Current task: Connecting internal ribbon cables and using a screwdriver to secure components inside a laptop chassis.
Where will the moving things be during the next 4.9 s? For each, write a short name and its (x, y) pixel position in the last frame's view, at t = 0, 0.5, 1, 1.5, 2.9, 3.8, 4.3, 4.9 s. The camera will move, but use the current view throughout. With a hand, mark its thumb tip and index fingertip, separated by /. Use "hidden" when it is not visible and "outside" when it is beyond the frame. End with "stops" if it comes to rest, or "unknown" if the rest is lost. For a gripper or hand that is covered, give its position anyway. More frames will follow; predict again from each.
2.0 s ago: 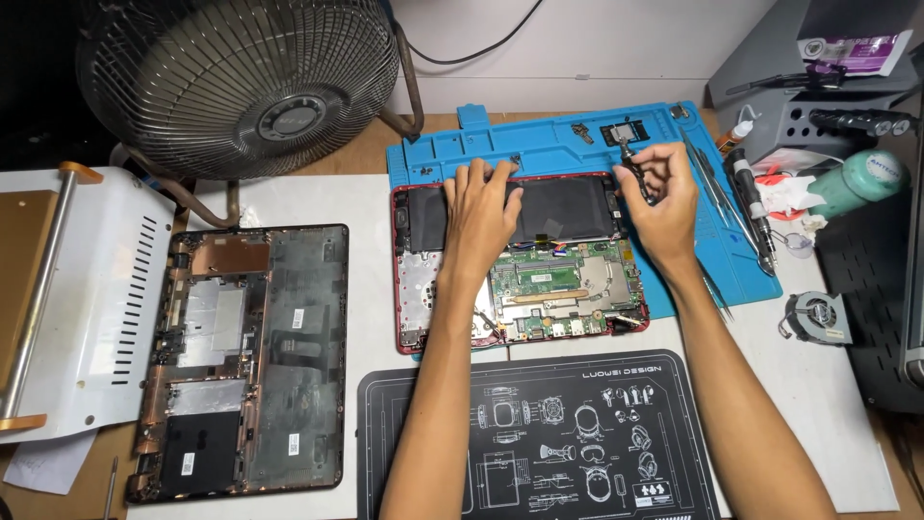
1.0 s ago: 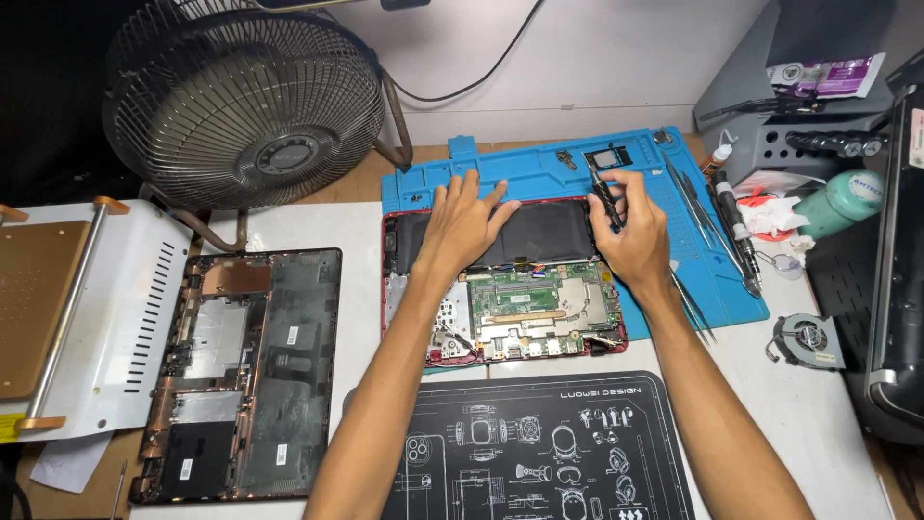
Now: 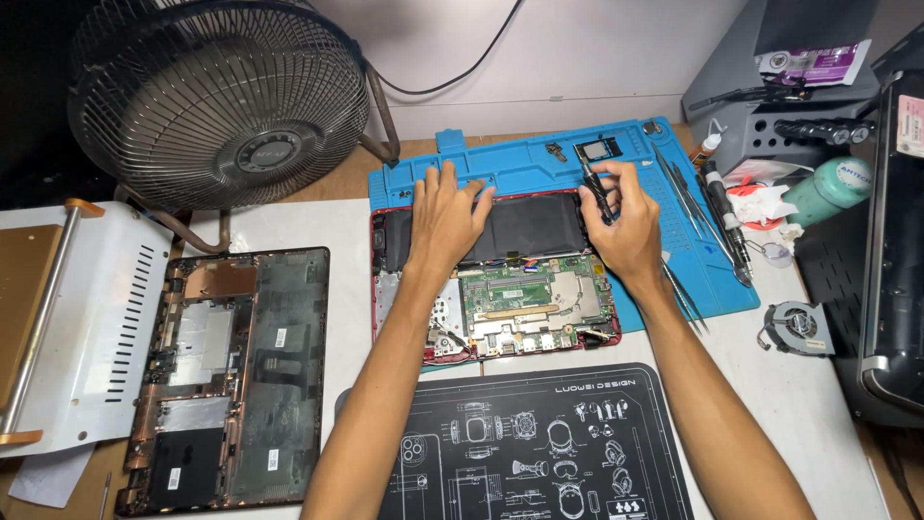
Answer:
black and silver precision screwdriver: (598, 192) (597, 192) (597, 192) (597, 191) (602, 190) (615, 177) (585, 190) (581, 192)
left hand: (492, 190)/(478, 187) (478, 196)/(484, 191) (472, 194)/(474, 185) (481, 189)/(487, 184) (489, 182)/(489, 184) (535, 221)/(542, 214) stops
right hand: (590, 192)/(597, 174) (588, 191)/(598, 174) (589, 191)/(598, 173) (589, 191)/(599, 174) (595, 189)/(603, 174) (603, 177)/(592, 165) (579, 198)/(578, 178) (575, 199)/(574, 182)

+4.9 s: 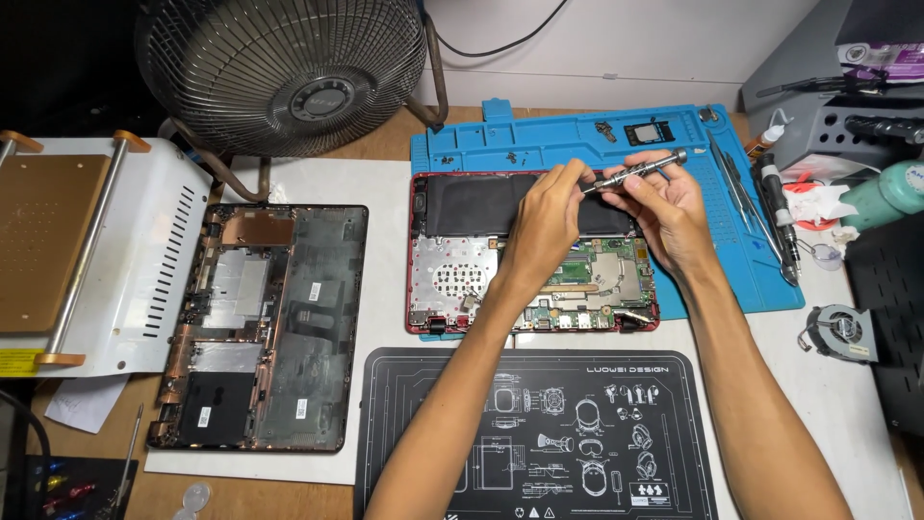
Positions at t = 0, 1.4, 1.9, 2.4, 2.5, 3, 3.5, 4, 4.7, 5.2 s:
black and silver precision screwdriver: (637, 170) (685, 237) (696, 269) (695, 270) (693, 270) (686, 279) (678, 289) stops
black and silver internal laptop cable: (632, 316) (632, 316) (632, 316) (632, 316) (632, 316) (632, 316) (616, 337) (619, 337) stops
left hand: (580, 193)/(593, 182) (610, 183)/(600, 180) (627, 235)/(622, 236) (634, 278)/(616, 269) (633, 280)/(616, 270) (627, 292)/(609, 275) (620, 338)/(605, 286) stops
right hand: (630, 176)/(630, 159) (680, 249)/(718, 204) (674, 280)/(756, 251) (676, 279)/(751, 255) (678, 280)/(750, 256) (674, 289)/(728, 262) (665, 300)/(711, 271) (660, 298)/(699, 278) (650, 303)/(692, 286) (661, 296)/(690, 277)

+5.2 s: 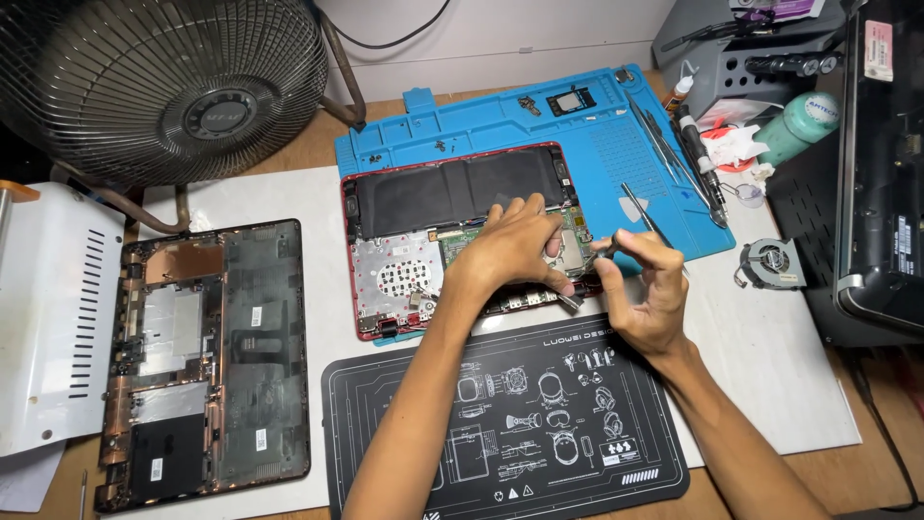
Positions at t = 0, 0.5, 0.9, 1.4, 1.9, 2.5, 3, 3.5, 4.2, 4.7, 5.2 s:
black and silver precision screwdriver: (603, 251) (602, 249) (605, 258) (601, 251) (601, 255) (605, 256) (602, 252) (612, 244) (581, 134) (560, 154) (555, 157)
black and silver internal laptop cable: (569, 302) (569, 301) (571, 300) (570, 301) (570, 301) (572, 300) (572, 298) (576, 286) stops
left hand: (569, 304)/(545, 259) (567, 303)/(544, 258) (569, 303)/(545, 258) (568, 303)/(544, 259) (568, 302)/(544, 259) (568, 303)/(545, 258) (570, 302)/(546, 257) (573, 292)/(544, 255) (519, 184)/(505, 189) (507, 177)/(500, 178) (441, 144)/(443, 133)
right hand: (595, 259)/(617, 236) (602, 259)/(616, 233) (584, 268)/(616, 246) (593, 260)/(614, 234) (590, 264)/(612, 241) (584, 267)/(619, 242) (584, 271)/(609, 238) (590, 254)/(591, 242) (578, 130)/(583, 116) (543, 153)/(545, 137) (539, 159)/(534, 142)

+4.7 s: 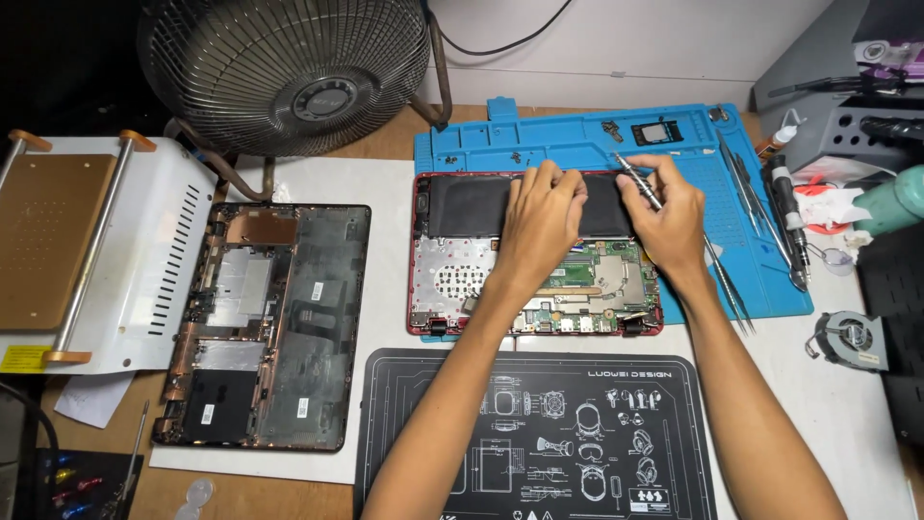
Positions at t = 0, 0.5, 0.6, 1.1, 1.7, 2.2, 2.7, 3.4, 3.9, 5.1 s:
left hand: (583, 200)/(576, 200) (522, 156)/(526, 146) (518, 152)/(523, 145) (525, 154)/(520, 152) (531, 161)/(537, 158) (537, 161)/(536, 155) (537, 164)/(544, 156) (533, 157)/(541, 158) (560, 167)/(550, 169) (570, 197)/(556, 195)

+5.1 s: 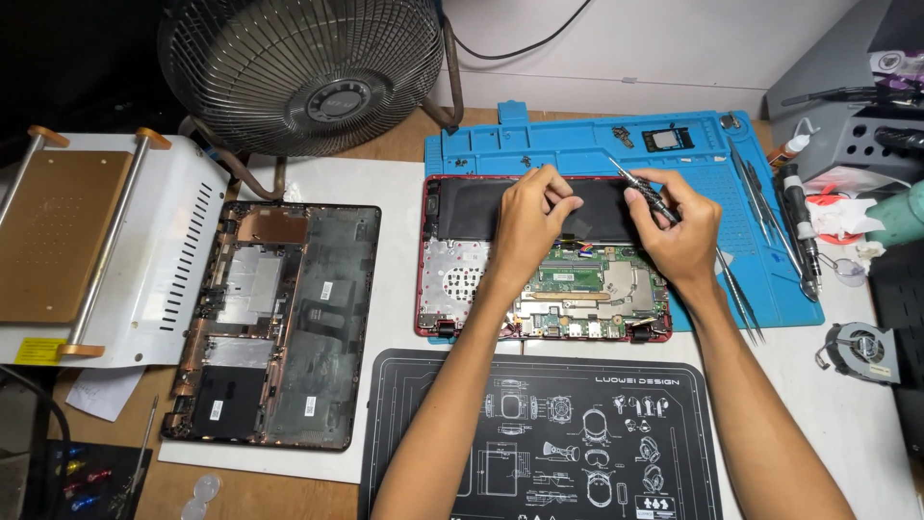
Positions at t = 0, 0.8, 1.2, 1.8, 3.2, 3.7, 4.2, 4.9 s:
black and silver precision screwdriver: (647, 194) (629, 211) (629, 213) (625, 216) (629, 213) (626, 213) (633, 215) (656, 184)
left hand: (581, 203)/(567, 200) (587, 198)/(575, 197) (584, 194)/(573, 194) (581, 201)/(569, 200) (586, 202)/(574, 197) (585, 205)/(575, 198) (583, 203)/(577, 199) (607, 196)/(596, 194)
right hand: (633, 193)/(632, 173) (604, 212)/(600, 196) (603, 211)/(598, 197) (599, 216)/(596, 196) (604, 212)/(600, 199) (602, 215)/(599, 201) (603, 218)/(609, 194) (646, 191)/(652, 167)

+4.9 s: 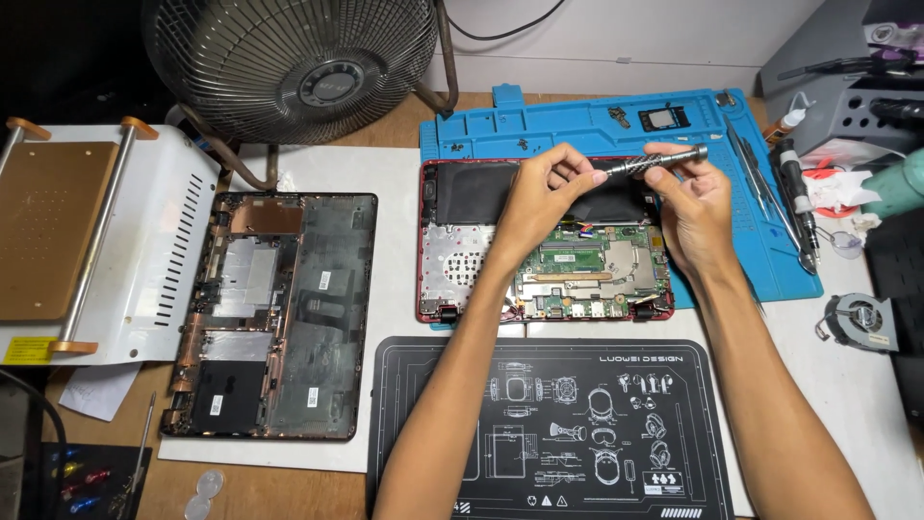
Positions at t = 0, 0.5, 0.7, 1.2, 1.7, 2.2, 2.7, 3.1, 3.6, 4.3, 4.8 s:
black and silver precision screwdriver: (654, 162) (734, 219) (748, 255) (710, 272) stops
left hand: (606, 175)/(595, 173) (666, 192)/(654, 174) (672, 263)/(672, 224) (660, 301)/(671, 241) stops
right hand: (645, 169)/(650, 145) (731, 230)/(746, 194) (734, 269)/(819, 231) (699, 283)/(740, 257) (697, 281)/(736, 256) (688, 285)/(731, 264) (701, 277)/(732, 255) (691, 283)/(740, 261) (694, 282)/(741, 263) (704, 277)/(735, 250) (707, 277)/(734, 250)

